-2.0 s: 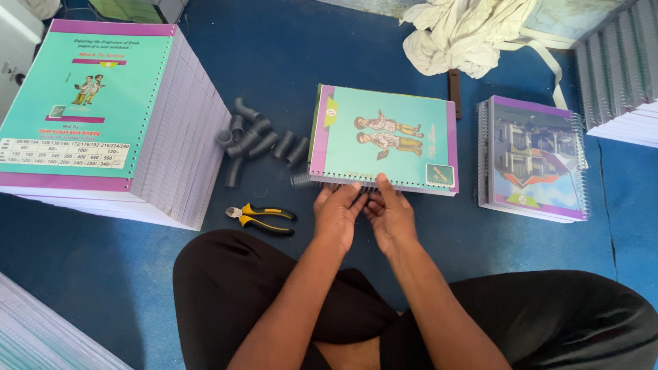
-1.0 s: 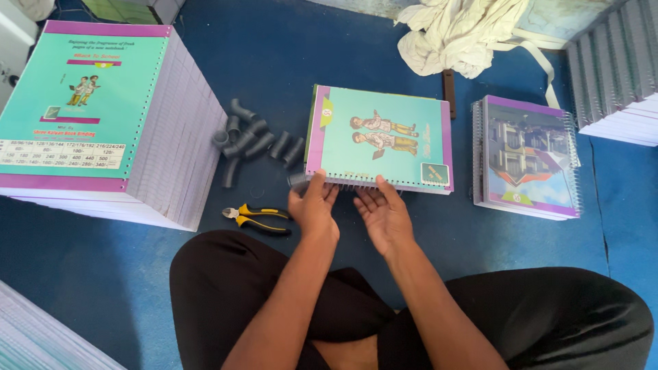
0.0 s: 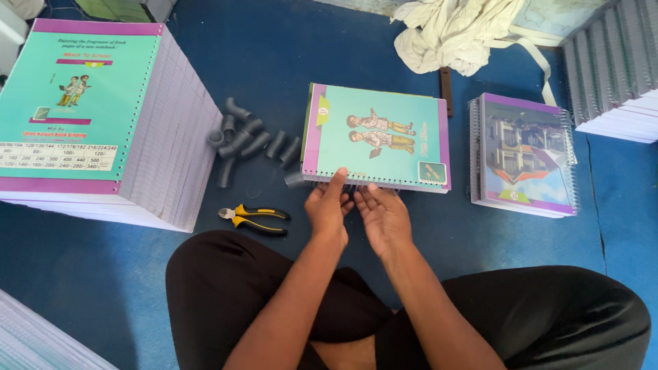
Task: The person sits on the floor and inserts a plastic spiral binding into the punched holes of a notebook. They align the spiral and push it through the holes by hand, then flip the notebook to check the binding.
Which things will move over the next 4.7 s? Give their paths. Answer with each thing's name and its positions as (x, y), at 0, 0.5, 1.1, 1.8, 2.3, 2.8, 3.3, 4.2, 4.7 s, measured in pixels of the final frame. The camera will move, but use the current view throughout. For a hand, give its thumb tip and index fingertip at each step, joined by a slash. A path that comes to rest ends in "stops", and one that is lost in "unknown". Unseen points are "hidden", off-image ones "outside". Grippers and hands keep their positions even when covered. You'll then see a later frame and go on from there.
left hand: (343, 172)/(340, 180) (322, 175)/(318, 177) (314, 165)/(310, 177) (335, 168)/(328, 178) (310, 171)/(316, 174) (308, 166)/(297, 175) (334, 176)/(321, 170) (346, 178)/(331, 173) (319, 172)/(328, 172)
right hand: (374, 185)/(376, 179) (377, 177)/(372, 189) (368, 186)/(372, 180) (378, 182)/(373, 179) (381, 175)/(373, 184) (399, 183)/(384, 181) (400, 179)/(384, 184) (379, 176)/(370, 181) (379, 175)/(374, 186)

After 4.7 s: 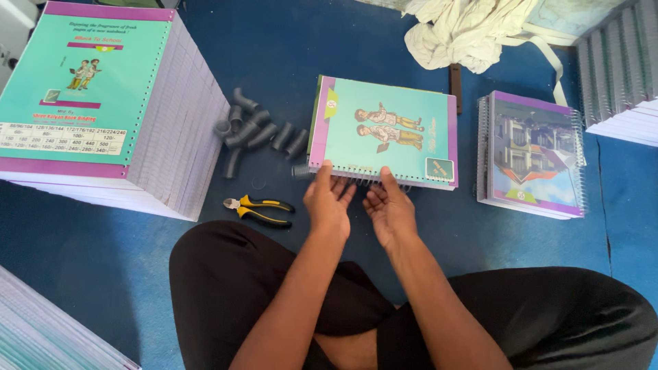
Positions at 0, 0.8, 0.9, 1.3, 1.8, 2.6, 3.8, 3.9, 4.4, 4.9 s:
left hand: (326, 166)/(334, 166) (319, 162)/(313, 165) (334, 169)/(324, 165) (353, 162)/(345, 167) (367, 176)/(359, 175) (329, 167)/(326, 169) (319, 163)/(306, 166) (320, 158)/(309, 166) (358, 177)/(341, 164) (360, 170)/(344, 169)
right hand: (386, 170)/(381, 181) (381, 178)/(382, 174) (384, 174)/(381, 176) (378, 177)/(378, 172) (387, 168)/(376, 180) (388, 169)/(382, 173) (377, 174)/(378, 179) (380, 175)/(376, 177) (389, 173)/(388, 176) (405, 172)/(390, 175)

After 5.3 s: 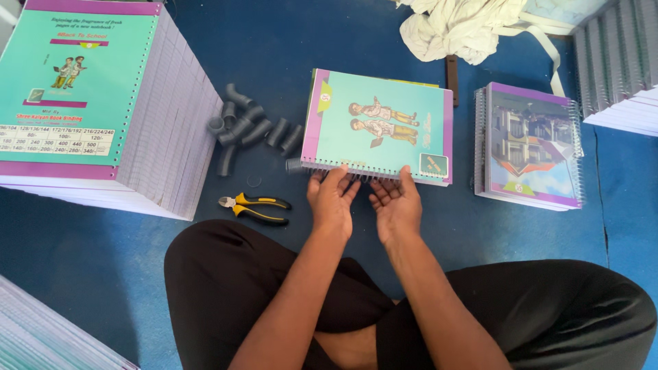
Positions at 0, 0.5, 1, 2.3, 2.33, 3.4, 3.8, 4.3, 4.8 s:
left hand: (342, 168)/(331, 163) (343, 157)/(331, 160) (327, 163)/(309, 164) (358, 170)/(342, 162) (359, 169)/(341, 163) (323, 155)/(318, 167) (314, 160)/(301, 163) (343, 164)/(334, 159) (355, 164)/(342, 162)
right hand: (408, 166)/(388, 173) (379, 175)/(385, 167) (392, 166)/(383, 174) (393, 163)/(384, 174) (393, 164)/(384, 173) (383, 171)/(383, 174) (387, 170)/(383, 170) (389, 166)/(386, 174) (410, 170)/(392, 170)

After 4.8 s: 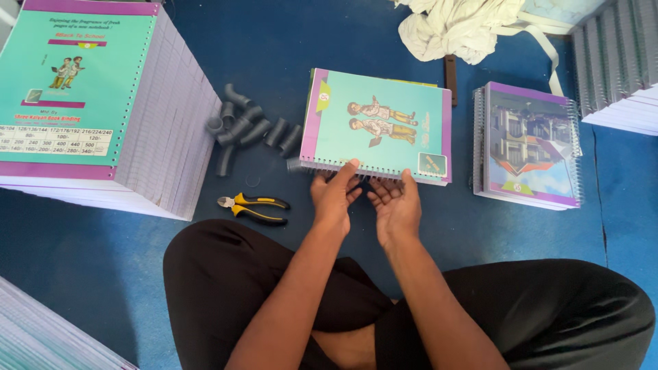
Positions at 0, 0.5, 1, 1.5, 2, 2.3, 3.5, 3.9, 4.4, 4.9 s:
left hand: (354, 164)/(341, 162) (336, 164)/(328, 159) (341, 153)/(327, 157) (326, 161)/(306, 164) (315, 162)/(320, 161) (320, 157)/(319, 168) (357, 171)/(350, 163) (358, 162)/(353, 172) (320, 159)/(323, 165) (321, 152)/(329, 158)
right hand: (409, 170)/(391, 170) (411, 166)/(395, 175) (384, 173)/(385, 169) (399, 166)/(385, 176) (391, 165)/(387, 175) (393, 171)/(388, 171) (387, 163)/(381, 176) (383, 172)/(385, 168) (396, 162)/(382, 173) (418, 173)/(393, 179)

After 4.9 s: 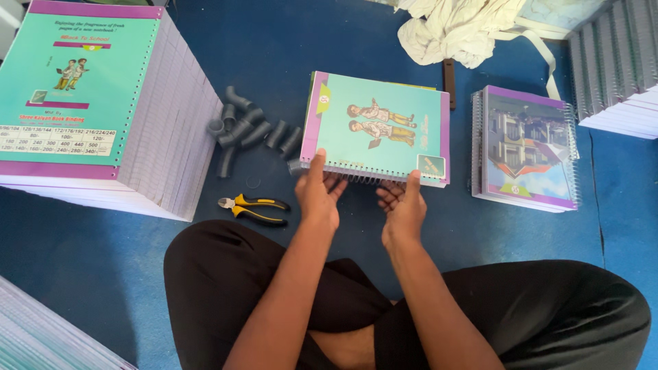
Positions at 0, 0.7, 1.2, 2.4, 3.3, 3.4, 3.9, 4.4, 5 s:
left hand: (320, 153)/(328, 159) (356, 163)/(351, 171) (329, 163)/(328, 162) (309, 156)/(297, 165) (347, 159)/(337, 163) (346, 158)/(341, 166) (312, 164)/(312, 161) (313, 150)/(307, 164) (351, 163)/(339, 165)
right hand: (417, 174)/(392, 180) (412, 173)/(395, 170) (414, 166)/(387, 174) (383, 174)/(384, 171) (379, 173)/(379, 168) (379, 173)/(382, 170) (386, 166)/(380, 180) (383, 174)/(383, 172) (404, 171)/(392, 173)

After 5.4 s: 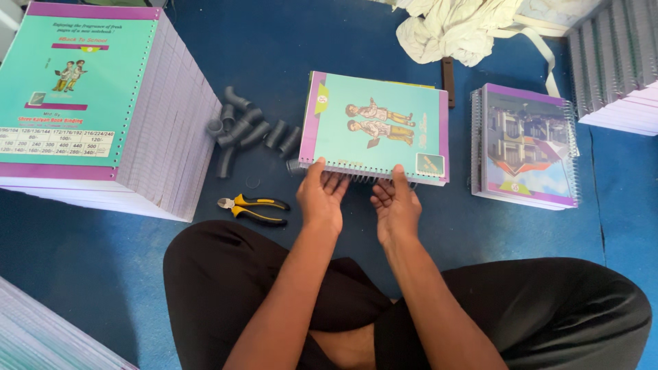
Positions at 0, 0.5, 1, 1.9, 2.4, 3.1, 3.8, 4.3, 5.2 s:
left hand: (319, 161)/(325, 159) (320, 152)/(320, 168) (359, 169)/(352, 171) (314, 160)/(307, 161) (336, 162)/(330, 159) (328, 158)/(334, 162) (319, 157)/(311, 161) (336, 161)/(339, 157) (321, 162)/(318, 162)
right hand: (398, 166)/(390, 177) (384, 171)/(384, 167) (392, 164)/(379, 176) (387, 165)/(377, 172) (382, 166)/(377, 176) (419, 171)/(395, 177) (415, 165)/(391, 171) (386, 163)/(380, 176) (387, 165)/(379, 176)

